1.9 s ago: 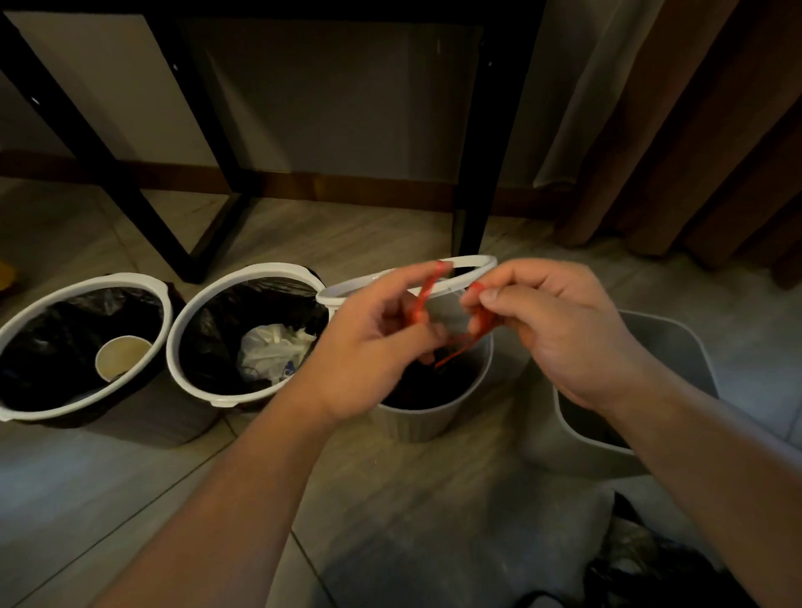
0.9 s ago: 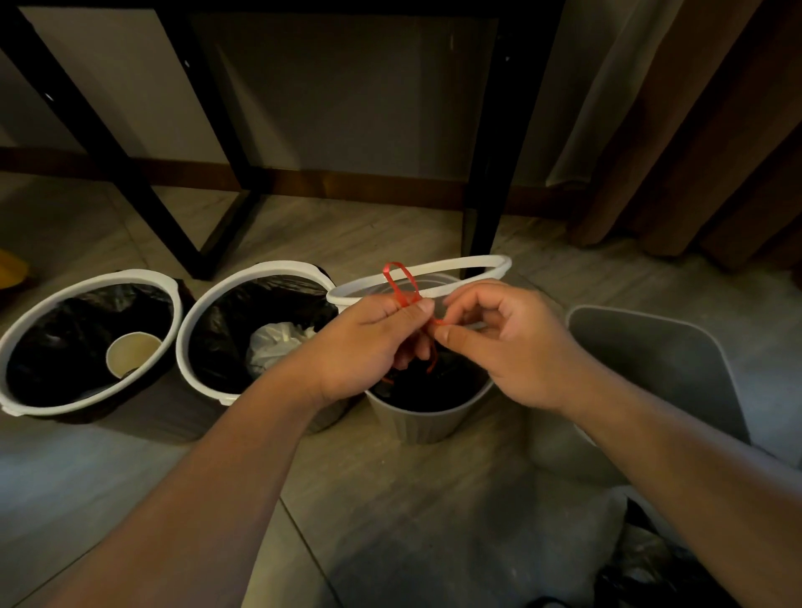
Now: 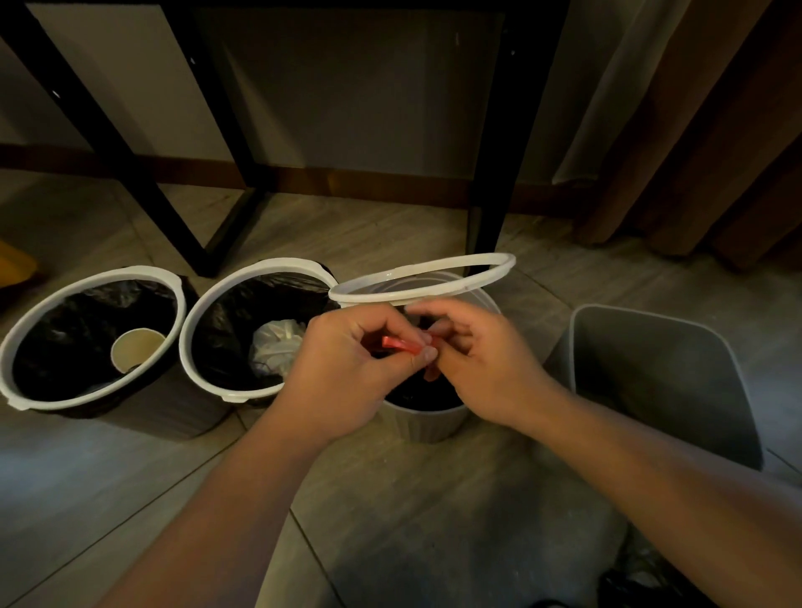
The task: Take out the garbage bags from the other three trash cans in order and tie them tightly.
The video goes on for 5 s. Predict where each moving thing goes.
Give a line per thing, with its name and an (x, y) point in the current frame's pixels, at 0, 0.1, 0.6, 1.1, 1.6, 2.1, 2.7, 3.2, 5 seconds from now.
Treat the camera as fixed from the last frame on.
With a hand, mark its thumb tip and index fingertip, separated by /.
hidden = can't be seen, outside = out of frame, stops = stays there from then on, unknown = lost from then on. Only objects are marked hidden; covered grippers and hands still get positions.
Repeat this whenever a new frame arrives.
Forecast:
black garbage bag with red drawstring: (424, 394) (423, 392) (431, 387) (425, 369) (421, 365) (417, 364) (435, 377) (435, 372) hidden
left hand: (430, 355)/(425, 347) (425, 355)/(419, 345) (407, 361)/(410, 358) (387, 349)/(371, 354) (334, 368)/(312, 376) (304, 373)/(291, 378) (407, 303)/(418, 290) (432, 207)/(470, 258) unknown
right hand: (420, 346)/(407, 323) (421, 344)/(408, 329) (433, 332)/(427, 321) (490, 305)/(497, 290) (552, 315)/(561, 297) (555, 311)/(556, 307) (489, 286)/(490, 252) (455, 304)/(464, 278) unknown

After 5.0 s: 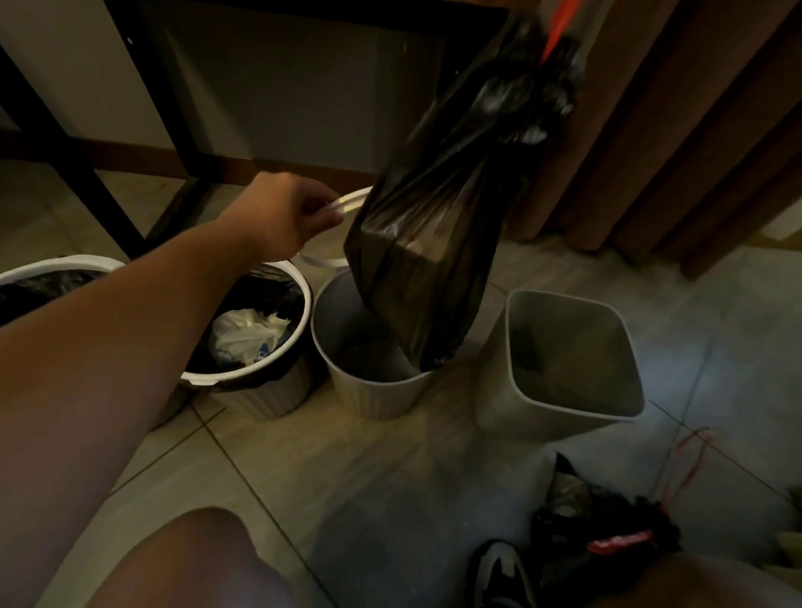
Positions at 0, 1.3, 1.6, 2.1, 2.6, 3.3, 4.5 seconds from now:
black garbage bag with red drawstring: hidden hidden (393, 475) (405, 512) (386, 476) (381, 478) (331, 474)
white trash can rim ring: hidden hidden (392, 240) (388, 239) (387, 246) (380, 240) (384, 261)

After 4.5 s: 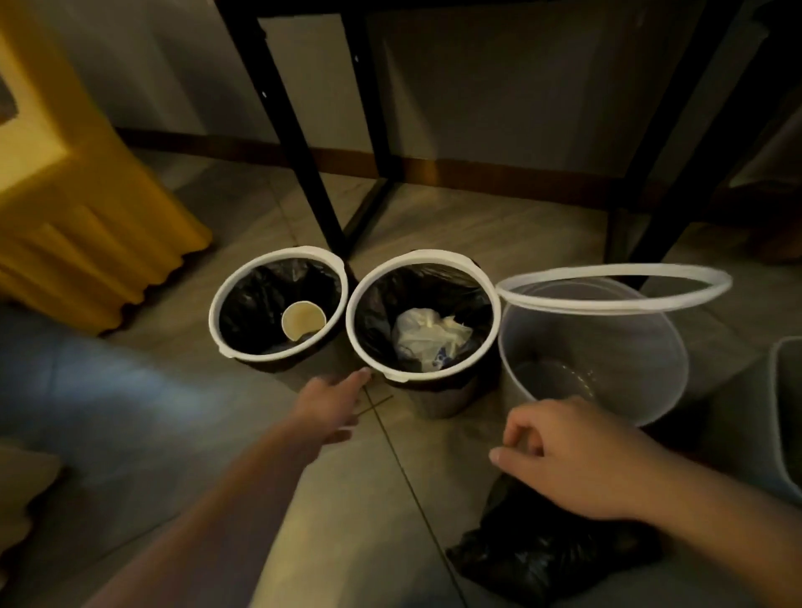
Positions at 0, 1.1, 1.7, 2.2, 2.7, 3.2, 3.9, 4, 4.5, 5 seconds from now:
black garbage bag with red drawstring: (424, 323) (424, 323) (424, 323) (424, 323) (424, 323) (425, 350) (433, 355) (431, 356) (424, 346) (418, 355)
white trash can rim ring: (424, 316) (405, 317) (370, 320) (285, 248) (307, 195) (275, 273) stops
left hand: (368, 372)/(361, 396) (352, 361)/(357, 366) (354, 364)/(365, 370) (356, 373)/(354, 372) (347, 374)/(343, 369) (356, 371)/(359, 331) (345, 387)/(347, 374) (337, 393)/(332, 381) (321, 362)/(303, 377) (310, 356)/(281, 367)
right hand: (487, 455)/(505, 449) (390, 380)/(390, 375) (362, 377)/(360, 367) (368, 250)/(367, 242) (433, 144)/(438, 123) (451, 278)/(462, 297) (459, 281)/(461, 289) (461, 280)/(463, 290) (465, 264)/(466, 279) (492, 348)/(496, 341)

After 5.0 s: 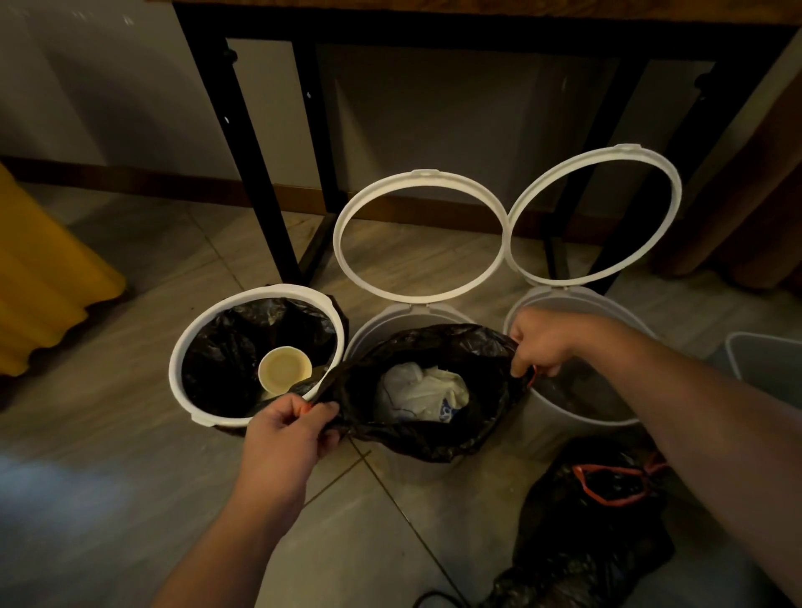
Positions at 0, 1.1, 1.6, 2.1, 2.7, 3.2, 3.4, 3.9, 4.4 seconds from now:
black garbage bag with red drawstring: (426, 391) (425, 392) (434, 404) (447, 400) (454, 407) (428, 416) (423, 423) (425, 428) (427, 431)
left hand: (333, 408)/(308, 426) (337, 388)/(342, 381) (393, 300)/(407, 312) (371, 253)/(409, 288) (359, 171)/(392, 229) (362, 194)/(371, 194) (362, 224)/(362, 207) (370, 233)/(376, 217) (354, 325)/(346, 321)
right hand: (516, 373)/(517, 365) (495, 342)/(493, 332) (443, 331)/(433, 326) (459, 345)/(448, 330) (371, 358)/(381, 355) (363, 366)/(377, 367) (361, 374)/(373, 368) (371, 360)/(367, 365) (441, 339)/(422, 354)

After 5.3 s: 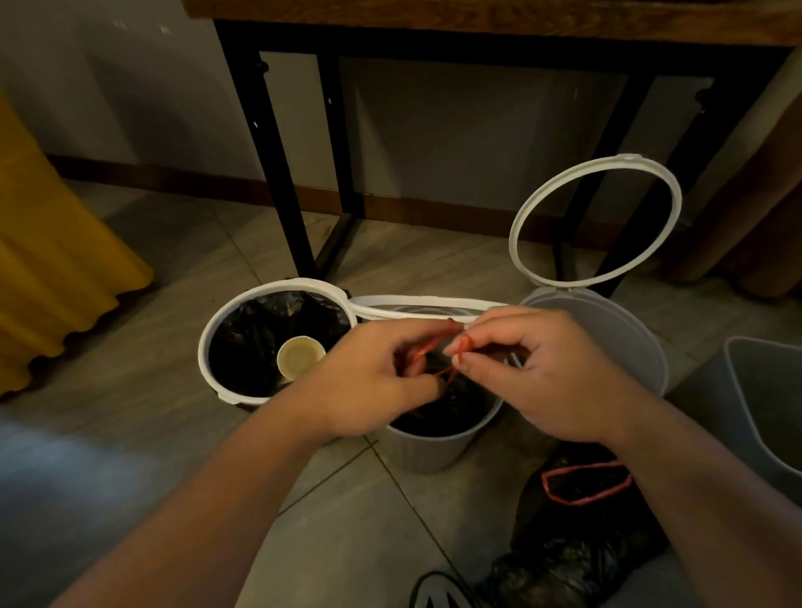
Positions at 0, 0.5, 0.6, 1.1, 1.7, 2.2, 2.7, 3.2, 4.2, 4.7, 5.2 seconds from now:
black garbage bag with red drawstring: (441, 407) (432, 402) (432, 401) (412, 410) (415, 417) (424, 394) (427, 390) (423, 386) (431, 390) (431, 383) hidden
left hand: (449, 382)/(467, 347) (423, 331)/(422, 365) (424, 324)/(433, 363) (424, 348)/(410, 343) (412, 388)/(410, 375) (391, 371)/(388, 361) (337, 384)/(333, 379) (298, 398)/(295, 396) (380, 384)/(391, 364) (395, 428)/(384, 422) unknown
right hand: (458, 356)/(439, 350) (438, 354)/(432, 332) (440, 351)/(436, 327) (415, 410)/(418, 361) (414, 356)/(399, 339) (454, 347)/(457, 325) (543, 347)/(543, 332) (569, 345)/(567, 345) (447, 342)/(450, 322) (486, 280)/(488, 264) unknown

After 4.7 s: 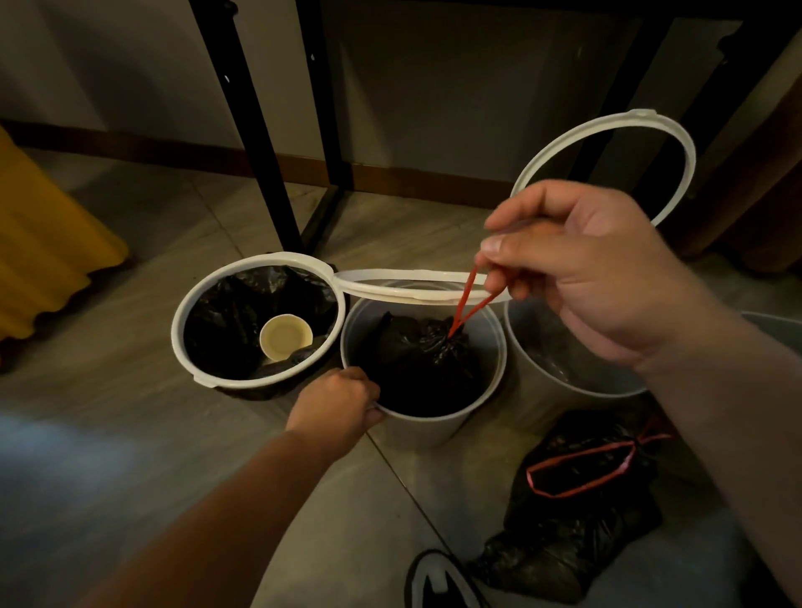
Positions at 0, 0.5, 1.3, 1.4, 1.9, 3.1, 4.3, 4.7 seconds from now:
black garbage bag with red drawstring: (424, 364) hidden hidden hidden hidden (409, 451) stops
white trash can rim ring: (258, 320) (258, 320) (258, 320) (258, 320) (258, 320) (261, 320) (309, 189) (291, 201)

